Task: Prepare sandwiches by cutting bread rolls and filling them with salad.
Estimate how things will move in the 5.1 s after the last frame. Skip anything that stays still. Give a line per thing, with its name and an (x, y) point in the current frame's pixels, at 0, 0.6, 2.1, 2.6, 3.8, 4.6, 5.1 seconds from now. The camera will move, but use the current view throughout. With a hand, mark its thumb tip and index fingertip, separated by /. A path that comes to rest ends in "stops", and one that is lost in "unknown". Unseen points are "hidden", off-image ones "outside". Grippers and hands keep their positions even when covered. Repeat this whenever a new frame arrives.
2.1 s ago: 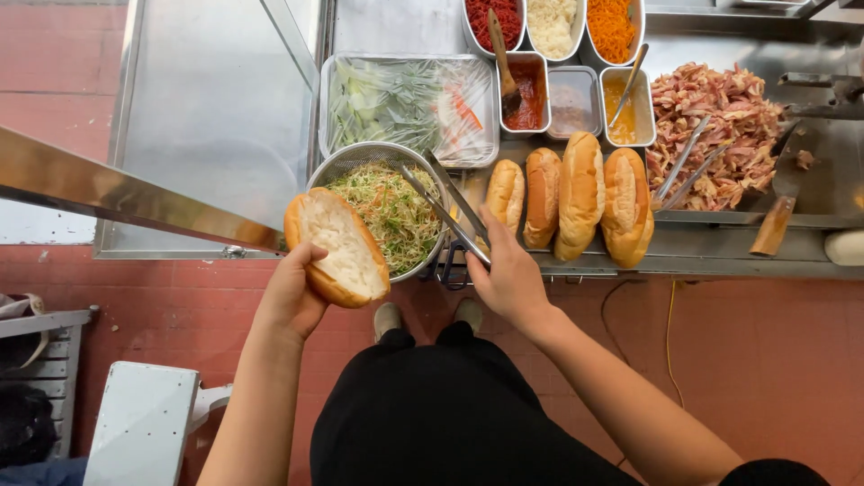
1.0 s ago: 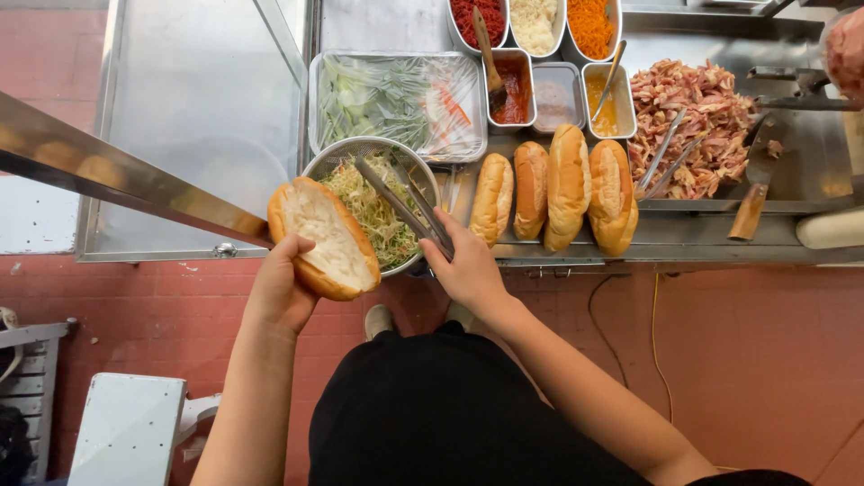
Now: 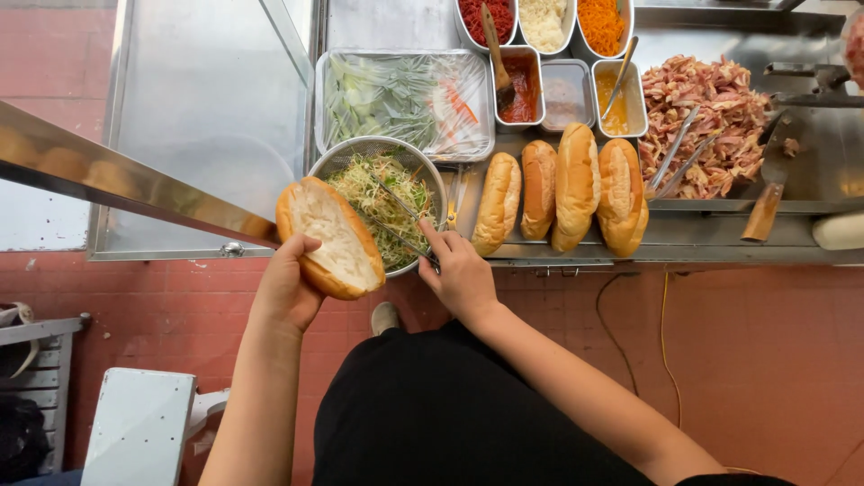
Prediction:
golden bread roll: (331, 239) (335, 238) (356, 181) (374, 188) (361, 201) (365, 202) (473, 109)
left hand: (314, 243)/(310, 230) (319, 230)/(322, 224) (336, 197)/(340, 171) (357, 207)/(342, 174) (315, 183)/(327, 169) (344, 186)/(329, 171) (385, 220)/(373, 196)
right hand: (423, 259)/(420, 221) (432, 258)/(430, 224) (448, 278)/(442, 237) (443, 269)/(438, 229) (428, 270)/(426, 232) (405, 228)/(399, 209) (469, 145)/(488, 137)

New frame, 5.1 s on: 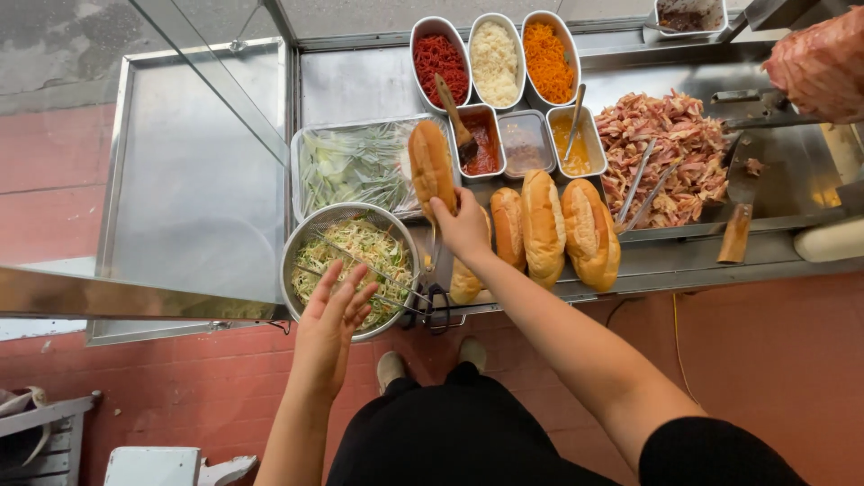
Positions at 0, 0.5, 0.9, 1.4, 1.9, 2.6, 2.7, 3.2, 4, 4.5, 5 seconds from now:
golden bread roll: (543, 227) (543, 227) (544, 215) (389, 260) (347, 275) (364, 245) (372, 231) (369, 164) (402, 186) (411, 184) (384, 221)
black-handled scissors: (431, 281) (431, 281) (431, 281) (431, 281) (427, 279) (482, 303) (498, 311) (447, 316) (438, 295) (451, 288) (432, 315)
left hand: (345, 287)/(337, 263) (362, 323)/(368, 300) (396, 315)/(401, 296) (383, 243)/(380, 234) (318, 249)/(349, 252) (323, 220)/(381, 226) (326, 204)/(385, 214) (330, 131)/(377, 144) (363, 158)/(408, 166) (375, 166)/(401, 160) (326, 163)/(393, 164)
right hand: (431, 202)/(451, 191) (452, 194)/(477, 175) (525, 237)/(562, 209) (449, 285)/(448, 265) (405, 308)/(424, 298) (483, 362)/(497, 313) (478, 371)/(491, 310) (454, 340)/(437, 340) (431, 310)/(428, 310) (443, 303)/(433, 301) (425, 339)/(424, 331)

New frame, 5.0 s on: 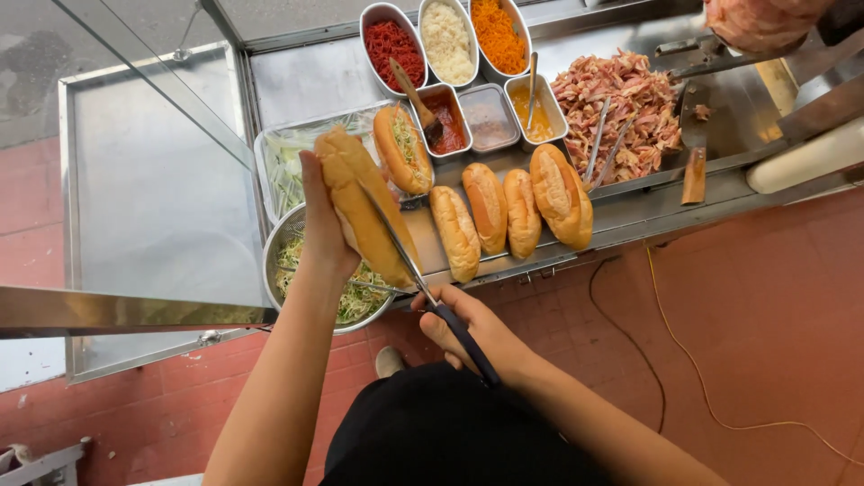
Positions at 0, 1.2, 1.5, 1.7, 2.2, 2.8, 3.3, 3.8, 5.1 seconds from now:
golden bread roll: (365, 207) (313, 245) (333, 250) (350, 251) (383, 241) (417, 247) (404, 276) (411, 293) (260, 245)
black-handled scissors: (425, 290) (449, 285) (432, 269) (422, 265) hidden hidden hidden hidden (357, 296)
left hand: (299, 155)/(365, 149) (260, 207)/(303, 215) (280, 224)/(333, 219) (305, 229)/(350, 228) (387, 243)/(353, 210) (404, 281)/(377, 228) (410, 291)/(380, 241) (371, 259)/(376, 246) (235, 248)/(238, 233)
right hand: (421, 314)/(420, 308) (446, 299)/(458, 304) (429, 288)/(448, 271) (422, 289)/(437, 266) (375, 298)/(402, 206) (434, 233)/(432, 221) (398, 266)/(407, 222) (417, 221)/(413, 235) (385, 291)/(392, 289)

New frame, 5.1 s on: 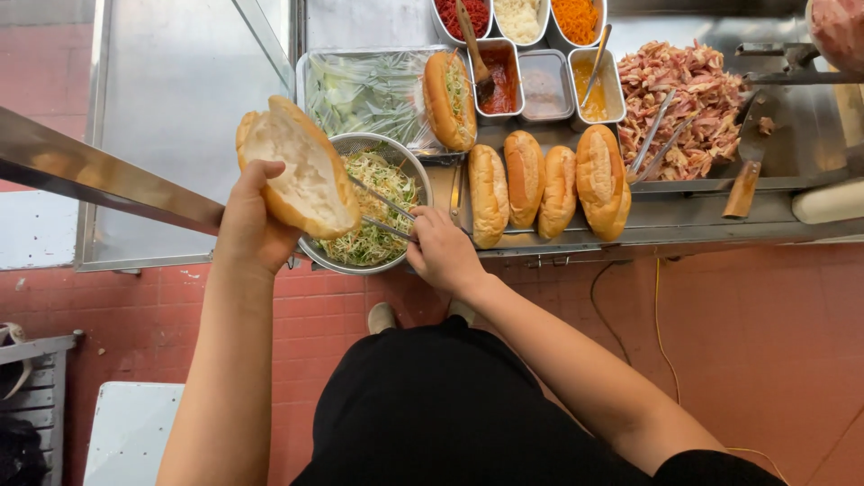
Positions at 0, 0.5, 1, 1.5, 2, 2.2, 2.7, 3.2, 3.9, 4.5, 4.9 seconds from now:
golden bread roll: (298, 169) (302, 178) (310, 204) (311, 212) (317, 212) (315, 213) (324, 209) (324, 194) (372, 171) (362, 160) (370, 163)
metal tongs: (383, 213) (393, 212) (397, 200) (420, 204) (394, 238) (394, 231) (401, 225) (422, 191) (408, 199) (403, 202) (401, 168)
left hand: (276, 165)/(277, 153) (289, 168)/(275, 154) (306, 196)/(277, 177) (313, 204)/(273, 182) (317, 202)/(279, 182) (317, 201)/(278, 181) (321, 199)/(288, 177) (328, 185)/(277, 168) (349, 188)/(349, 153) (335, 167)/(343, 148) (330, 171)/(342, 140)
right hand: (412, 244)/(420, 242) (412, 245)/(419, 212) (430, 236)/(424, 206) (434, 243)/(442, 214) (415, 268)/(413, 233) (420, 262)/(414, 233) (422, 257)/(422, 228) (438, 238)/(441, 205) (429, 236)/(432, 199) (430, 246)/(424, 213) (425, 226)/(427, 185)

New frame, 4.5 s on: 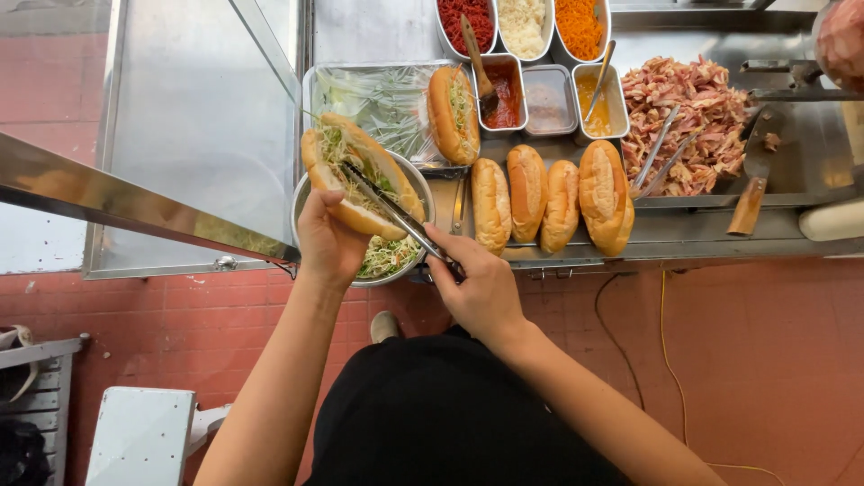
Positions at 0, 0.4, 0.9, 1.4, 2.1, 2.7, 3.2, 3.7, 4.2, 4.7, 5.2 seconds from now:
golden bread roll: (362, 177) (371, 180) (352, 191) (330, 219) (383, 176) (408, 120) (417, 124) stops
golden bread roll: (605, 193) (605, 193) (605, 193) (605, 193) (605, 193) (605, 193) (607, 193) (560, 180) (373, 216) (360, 231) (383, 178)
metal tongs: (402, 219) (399, 185) (398, 198) (396, 231) (408, 241) (421, 253) stops
black-handled scissors: (458, 216) (458, 216) (458, 216) (458, 216) (458, 216) (458, 216) (458, 216) (458, 216) (466, 240) (463, 248) (518, 284)
left hand: (335, 183)/(344, 164) (331, 186)/(344, 154) (307, 186)/(336, 167) (265, 201)/(347, 180) (370, 180)/(358, 165) (354, 256)/(351, 232) (371, 259)/(376, 236) (440, 214)/(430, 204) (373, 188)/(370, 190) (331, 197)/(361, 201) (354, 139)/(391, 156)
right hand: (429, 262)/(423, 229) (424, 242)/(426, 202) (423, 251)/(427, 208) (399, 251)/(401, 216) (394, 224)/(402, 212) (402, 160)/(422, 152) (572, 197)/(616, 177) (539, 210)/(577, 198) (447, 259)/(456, 253) (449, 264)/(475, 249) (477, 307)/(480, 267)

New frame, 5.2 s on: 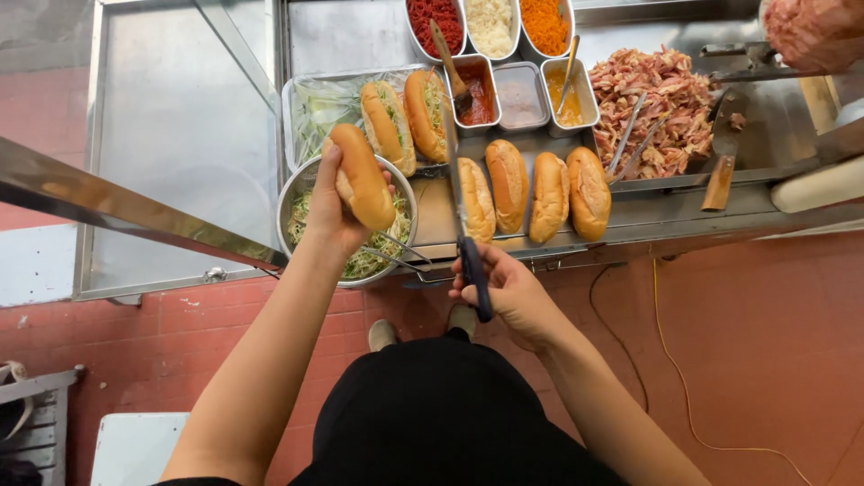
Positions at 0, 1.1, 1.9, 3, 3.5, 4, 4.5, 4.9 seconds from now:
golden bread roll: (360, 177) (390, 126) (407, 150) (365, 189) (353, 210) (386, 217) (413, 200) (442, 205)
black-handled scissors: (464, 236) (434, 237) (441, 217) (458, 240) (457, 250) (439, 248) hidden hidden
left hand: (329, 141)/(367, 156) (346, 106)/(392, 115) (385, 152)/(391, 137) (303, 132)/(349, 150) (313, 170)/(362, 183) (376, 194)/(382, 198) (418, 211)/(381, 162) (421, 234)/(417, 186)
right hand: (458, 293)/(459, 256) (433, 260)/(437, 286) (439, 222)/(433, 259) (453, 254)/(463, 283) (442, 269)/(453, 284) (432, 222)/(440, 207) (428, 222)/(430, 172) (451, 197)/(453, 185)

